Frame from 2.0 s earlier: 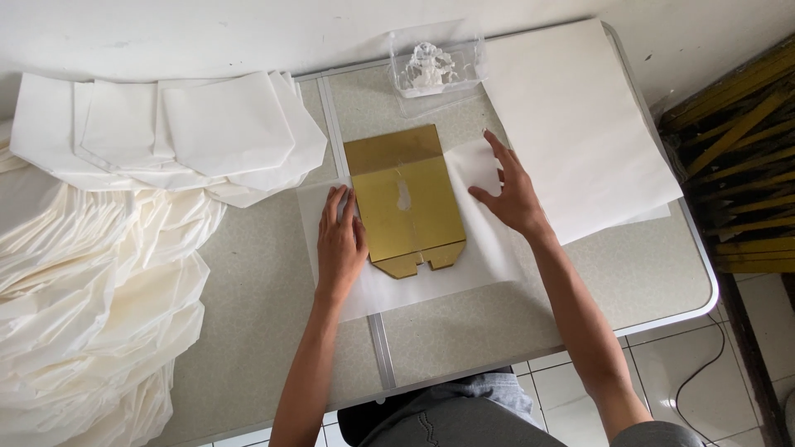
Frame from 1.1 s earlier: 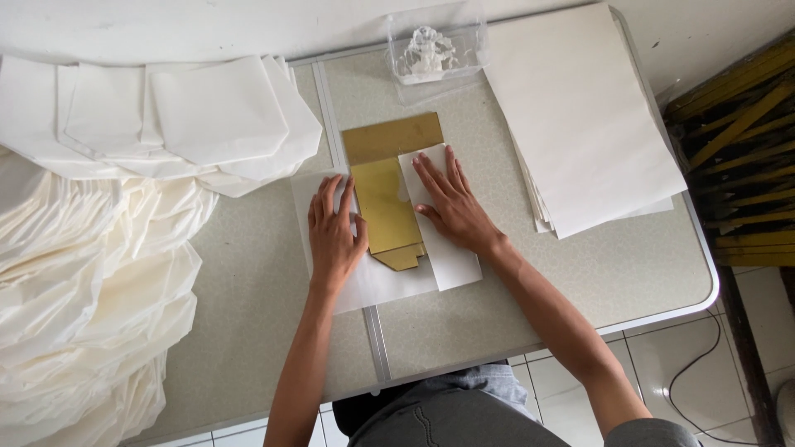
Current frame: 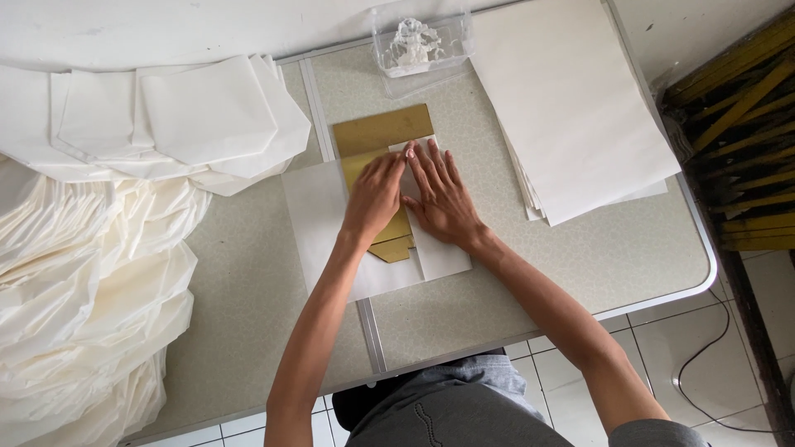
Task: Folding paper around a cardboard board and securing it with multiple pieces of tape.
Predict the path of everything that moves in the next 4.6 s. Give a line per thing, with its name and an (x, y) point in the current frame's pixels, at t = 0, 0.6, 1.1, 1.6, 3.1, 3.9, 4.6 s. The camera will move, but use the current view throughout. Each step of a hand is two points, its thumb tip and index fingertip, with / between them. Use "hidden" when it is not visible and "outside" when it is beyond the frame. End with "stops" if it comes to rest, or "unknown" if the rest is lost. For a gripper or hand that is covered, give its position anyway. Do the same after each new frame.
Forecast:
white paper sheet: (420, 232) (423, 223) (422, 224) (420, 227) (414, 218) stops
left hand: (395, 179)/(412, 152) (401, 172)/(415, 155) (403, 177)/(426, 149) (400, 174)/(421, 149) (417, 224)/(393, 178) (413, 221)/(393, 176) (409, 216)/(397, 180)
right hand: (400, 198)/(406, 153) (436, 256)/(449, 198) (440, 148)/(470, 87) (433, 212)/(462, 116) (402, 77)/(397, 65) (396, 69)/(392, 40) (404, 169)/(395, 156)

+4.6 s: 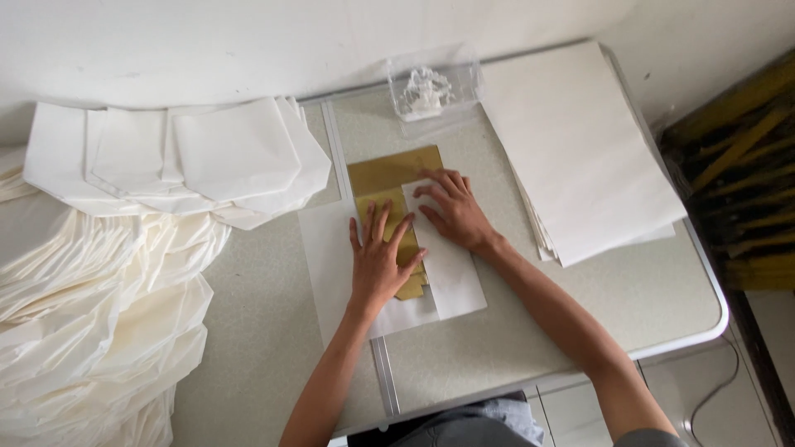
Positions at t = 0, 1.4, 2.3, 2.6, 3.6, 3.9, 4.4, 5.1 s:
right hand: (421, 206)/(413, 194) (428, 202)/(410, 198) (450, 198)/(417, 189) (439, 201)/(411, 205) (445, 202)/(412, 193) (442, 209)/(409, 201) (442, 198)/(416, 208) (442, 196)/(418, 208)

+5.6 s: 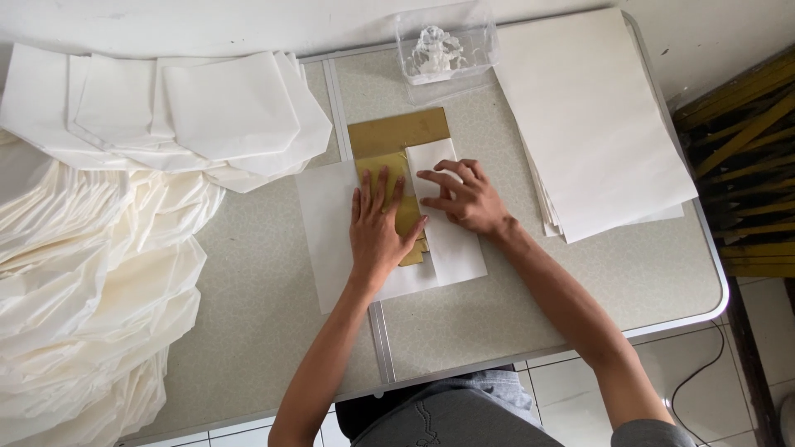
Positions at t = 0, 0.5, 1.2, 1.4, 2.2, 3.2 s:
right hand: (444, 185)/(420, 199) (437, 183)/(412, 172) (443, 178)/(422, 186) (442, 188)/(421, 198) (442, 183)/(418, 198) (437, 176)/(415, 186)

